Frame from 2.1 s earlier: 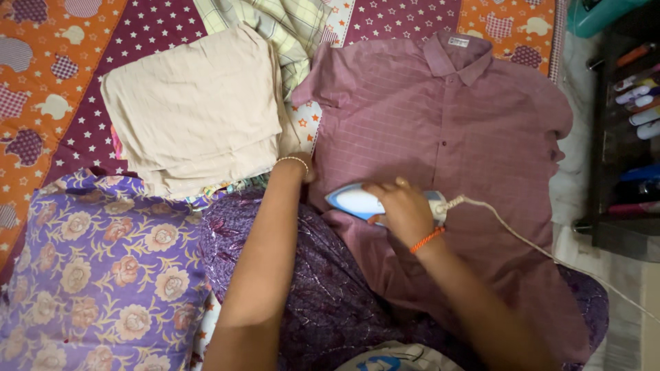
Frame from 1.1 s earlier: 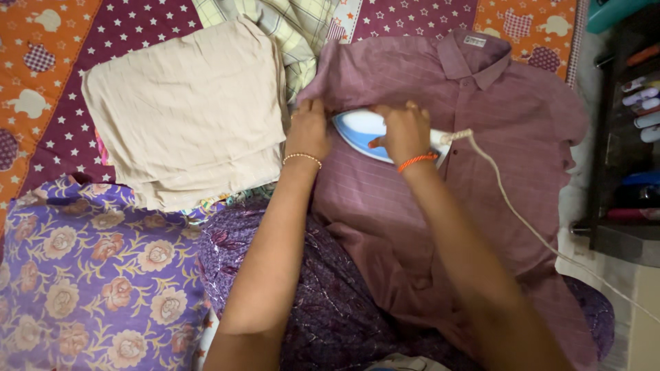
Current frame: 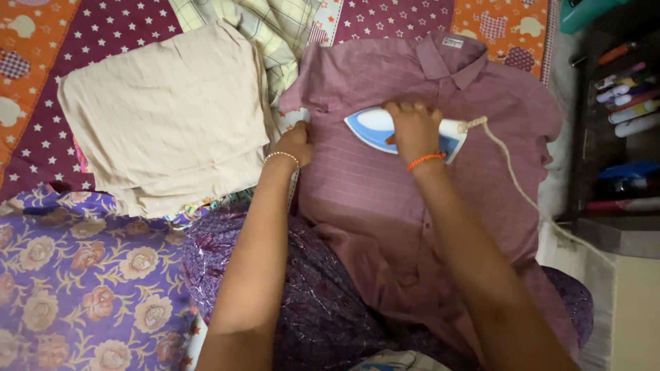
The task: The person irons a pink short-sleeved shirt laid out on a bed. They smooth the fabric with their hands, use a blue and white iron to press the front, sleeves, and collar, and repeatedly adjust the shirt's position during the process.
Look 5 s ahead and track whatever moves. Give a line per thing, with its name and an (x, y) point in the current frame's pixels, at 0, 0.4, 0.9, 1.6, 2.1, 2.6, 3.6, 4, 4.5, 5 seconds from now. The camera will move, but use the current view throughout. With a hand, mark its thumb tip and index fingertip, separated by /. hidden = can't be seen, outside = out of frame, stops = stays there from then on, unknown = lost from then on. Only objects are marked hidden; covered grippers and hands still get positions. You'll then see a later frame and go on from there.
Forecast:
blue and white iron: (404, 132) (399, 164) (393, 227) (482, 193) (446, 186) (454, 188) (506, 137) (518, 194) (522, 226) (514, 171)
left hand: (306, 143)/(305, 128) (318, 141)/(326, 130) (327, 151)/(331, 142) (330, 154)/(332, 148) (332, 156)/(334, 149) (326, 155)/(330, 148) (415, 208)/(426, 204) (412, 206)/(427, 201) (418, 216)/(433, 213) (418, 225)/(444, 222)
right hand: (389, 135)/(386, 108) (386, 162)/(380, 141) (378, 236)/(368, 210) (466, 200)/(466, 167) (431, 194)/(423, 167) (442, 193)/(432, 166) (496, 147)/(500, 119) (510, 206)/(504, 174) (507, 239)/(508, 207) (500, 182)/(501, 150)

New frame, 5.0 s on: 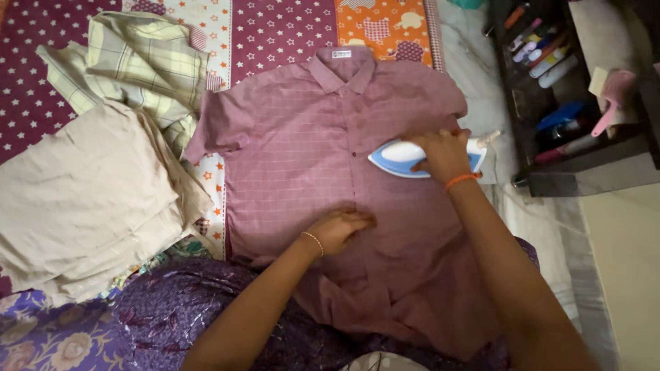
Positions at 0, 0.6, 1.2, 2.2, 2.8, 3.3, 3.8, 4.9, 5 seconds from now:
blue and white iron: (425, 157) (417, 182) (413, 199) (407, 205) outside outside outside (422, 5) (422, 5)
pink short-sleeved shirt: (357, 191) (357, 191) (357, 191) (357, 191) (357, 191) (357, 191) (357, 191) (338, 158) (329, 138)
left hand: (351, 234)/(374, 224) (320, 190)/(327, 179) (323, 187)/(328, 178) (327, 199)/(331, 189) (335, 201)/(341, 191) (299, 175)/(300, 154) (237, 142)/(226, 122) (194, 96)/(189, 94) (218, 97)/(186, 74)
right hand: (416, 171)/(408, 141) (406, 195)/(398, 163) (400, 209)/(393, 178) (398, 215)/(389, 179) outside (417, 23)/outside (416, 31)/(420, 19) (402, 49)/(402, 36) (395, 43)/(399, 8)

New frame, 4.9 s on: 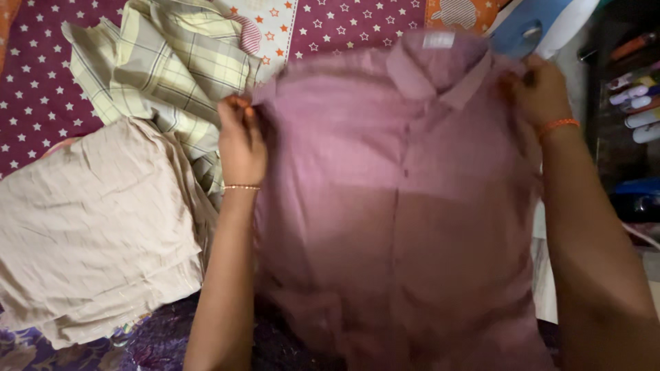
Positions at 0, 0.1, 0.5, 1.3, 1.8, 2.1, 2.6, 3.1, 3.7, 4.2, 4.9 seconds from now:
pink short-sleeved shirt: (400, 201) (398, 181) (398, 208) (408, 194) (418, 193) (419, 196) (408, 201) (406, 196) (404, 191) (405, 197) (411, 205)
left hand: (249, 113)/(241, 105) (277, 118)/(244, 87) (322, 204)/(322, 166) (292, 276)/(284, 263) (428, 326)/(432, 305) (439, 360)/(414, 355) (418, 317)/(432, 297) (411, 319)/(422, 305) (408, 291)/(425, 274) (412, 272)/(413, 266) (412, 290)/(428, 266)
right hand: (506, 78)/(510, 60) (504, 74)/(528, 34) (430, 212)/(440, 180) (529, 269)/(543, 263) (541, 290)/(553, 281) (543, 303)/(551, 292) (529, 303)/(533, 293) (534, 299)/(537, 296) (547, 249)/(545, 242) (532, 242)/(536, 245) (539, 215)/(547, 218)

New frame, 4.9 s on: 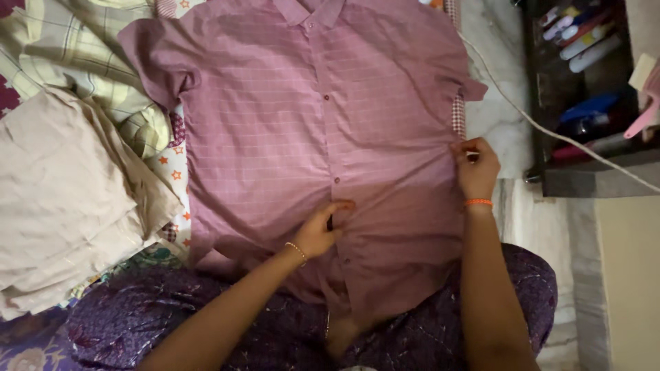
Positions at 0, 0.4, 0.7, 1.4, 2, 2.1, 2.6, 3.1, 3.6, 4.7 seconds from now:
pink short-sleeved shirt: (333, 153) (333, 151) (336, 156) (330, 151) (335, 159) (335, 159) (330, 158) (337, 156) (334, 153) (342, 164)
left hand: (340, 231)/(352, 206) (345, 234)/(350, 206) (350, 247)/(360, 232) (329, 282)/(333, 241) (350, 259)/(355, 218) (350, 268)/(351, 218) (357, 222)/(355, 188) (360, 206)/(346, 162) (363, 201)/(348, 156) (359, 218)/(348, 160)
right hand: (453, 145)/(461, 147) (446, 156)/(469, 148) (449, 233)/(449, 210) (459, 245)/(474, 227) (372, 252)/(366, 228) (387, 225)/(384, 199) (453, 179)/(459, 163) (474, 148)/(475, 145) (460, 137)/(465, 135) (370, 228)/(361, 211)

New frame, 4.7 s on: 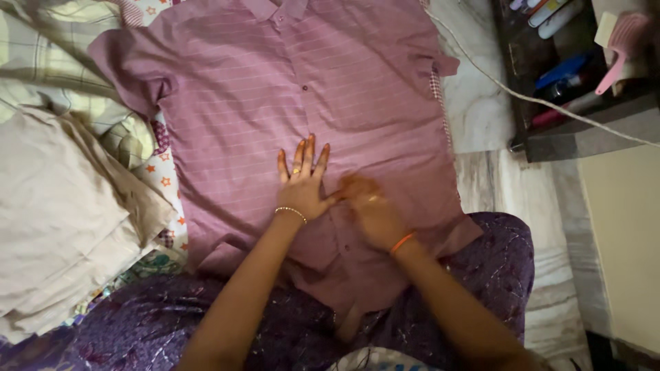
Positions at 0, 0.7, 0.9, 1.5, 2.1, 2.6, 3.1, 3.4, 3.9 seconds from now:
left hand: (343, 199)/(325, 145) (355, 208)/(347, 164) (358, 210)/(345, 160) (323, 137)/(319, 127) (321, 129)/(313, 113) (333, 148)/(327, 121) (326, 148)/(328, 127) (376, 172)/(362, 147) (382, 175)/(360, 142)
right hand: (354, 208)/(344, 193) (362, 202)/(357, 173) (361, 176)/(362, 148) (426, 126)/(431, 119) (430, 100)/(432, 97) (340, 187)/(339, 162) (424, 170)/(430, 144) (372, 165)/(370, 133) (424, 151)/(438, 127)

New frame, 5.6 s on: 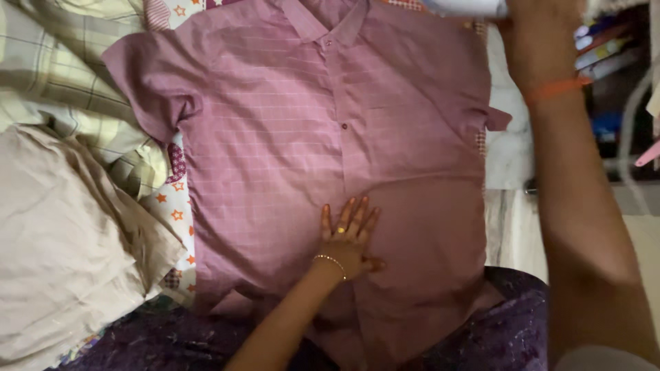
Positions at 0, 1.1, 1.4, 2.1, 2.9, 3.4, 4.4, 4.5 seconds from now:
blue and white iron: (474, 6) (448, 184) (443, 176) (463, 273) (435, 181) (425, 249) (486, 200) (489, 219)
left hand: (384, 267)/(376, 207) (399, 309)/(411, 280) (416, 344)/(423, 306) (386, 361)/(390, 325) (379, 312)/(387, 286) (355, 306)/(357, 285) (355, 286)/(361, 250) (353, 280)/(361, 249)
right hand: (498, 22)/outside (438, 199)/(434, 166) (435, 197)/(429, 164) (455, 302)/(442, 269) (423, 204)/(418, 167) (414, 278)/(399, 244) (476, 220)/(476, 182) (479, 242)/(475, 204)

